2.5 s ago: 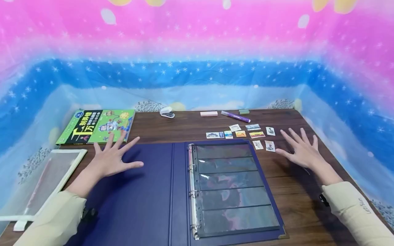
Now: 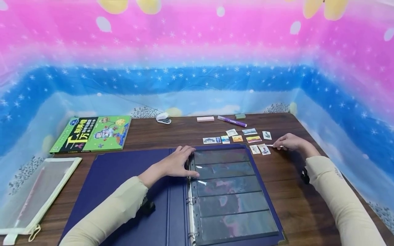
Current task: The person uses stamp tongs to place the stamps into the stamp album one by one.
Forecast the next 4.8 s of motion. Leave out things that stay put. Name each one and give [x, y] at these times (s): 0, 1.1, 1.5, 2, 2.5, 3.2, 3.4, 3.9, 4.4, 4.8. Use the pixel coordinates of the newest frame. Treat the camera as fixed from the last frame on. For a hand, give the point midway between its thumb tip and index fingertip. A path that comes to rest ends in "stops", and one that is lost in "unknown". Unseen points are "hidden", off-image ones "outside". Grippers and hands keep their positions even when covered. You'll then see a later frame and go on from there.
metal stamp tongs: [272, 146] [238, 127] [220, 125] [218, 127] [218, 128] [217, 128] [215, 130] [216, 143] stops
white upright stamp with a dark and orange figure: [264, 149] [227, 127] [208, 125] [207, 127] [208, 127] [206, 128] [205, 131] [206, 147] [206, 151] [206, 152]
left hand: [194, 159] [200, 154] [201, 156] [200, 157] [203, 157] [200, 153] [198, 151] stops
right hand: [267, 146] [234, 129] [217, 127] [215, 129] [215, 129] [214, 131] [212, 132] [212, 141] [211, 145] [210, 146]

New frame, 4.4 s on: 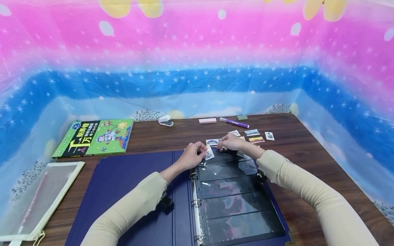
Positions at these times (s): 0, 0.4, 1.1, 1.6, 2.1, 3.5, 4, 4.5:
metal stamp tongs: [217, 147] [216, 147] [214, 150] [216, 152] [215, 153] [226, 137] stops
right hand: [214, 147] [213, 147] [212, 149] [213, 149] [213, 150] [220, 138] stops

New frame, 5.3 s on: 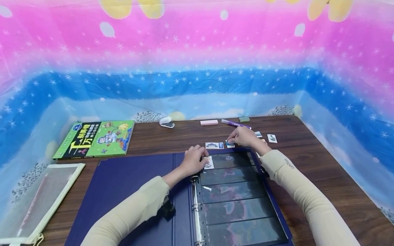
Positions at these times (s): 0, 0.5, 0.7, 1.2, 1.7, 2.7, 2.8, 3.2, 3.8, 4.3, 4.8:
metal stamp tongs: [228, 140] [225, 143] [226, 138] [232, 146] [236, 147] [236, 153] [237, 153] [237, 154] [236, 150] [243, 138] [240, 140]
wide white and blue stamp: [215, 146] [211, 145] [213, 141] [218, 149] [224, 152] [225, 160] stops
left hand: [204, 157] [204, 157] [204, 157] [204, 156] [204, 156] [204, 156] [205, 156] [205, 156] [208, 158] [211, 156] [217, 157]
right hand: [222, 141] [221, 141] [222, 137] [228, 142] [233, 144] [232, 150] [232, 150] [231, 150] [232, 147] [239, 137] [235, 139]

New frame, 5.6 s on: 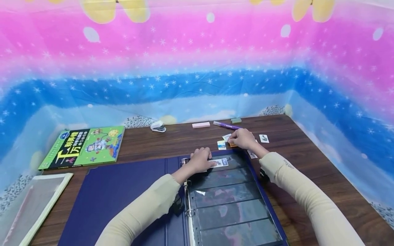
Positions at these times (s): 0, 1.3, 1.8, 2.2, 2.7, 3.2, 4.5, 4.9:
metal stamp tongs: [228, 141] [239, 147] [240, 150] [239, 153] [240, 152] [254, 144] [258, 149] [247, 137]
small blue, green and white stamp: [222, 145] [232, 154] [233, 157] stops
pale upright stamp with a small figure: [252, 154] [252, 154] [252, 154] [252, 154] [252, 154] [252, 154] [252, 153] [237, 141]
left hand: [209, 159] [210, 159] [210, 159] [210, 159] [211, 158] [212, 164] [203, 177] [203, 177]
right hand: [223, 140] [233, 147] [234, 149] [234, 151] [235, 149] [248, 143] [254, 146] [243, 136]

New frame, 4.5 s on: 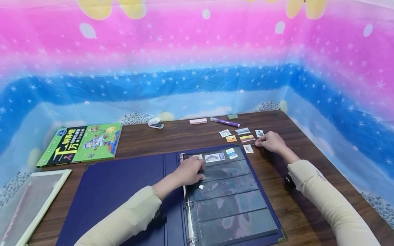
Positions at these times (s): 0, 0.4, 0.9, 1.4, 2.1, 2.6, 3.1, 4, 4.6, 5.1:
metal stamp tongs: [254, 144] [244, 133] [215, 149] [213, 156] [209, 162] [211, 167] [210, 168] [214, 159] [236, 128] [233, 129]
pale upright stamp with a small figure: [248, 148] [234, 136] [207, 153] [205, 163] [204, 169] [204, 172] [203, 174] stops
right hand: [250, 142] [239, 132] [213, 148] [209, 155] [207, 160] [207, 163] [206, 165] [212, 155] [230, 129] [229, 129]

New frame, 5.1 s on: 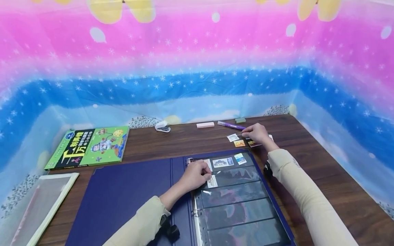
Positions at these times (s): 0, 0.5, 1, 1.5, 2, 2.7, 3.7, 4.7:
metal stamp tongs: [241, 133] [239, 135] [240, 130] [235, 146] [232, 166] [234, 166] [234, 168] [243, 148]
white squarish stamp with a grey picture: [233, 137] [231, 139] [230, 135] [225, 153] [222, 171] [225, 173] [226, 177] [226, 178]
right hand: [237, 133] [234, 134] [235, 130] [231, 145] [228, 163] [230, 162] [228, 165] [239, 145]

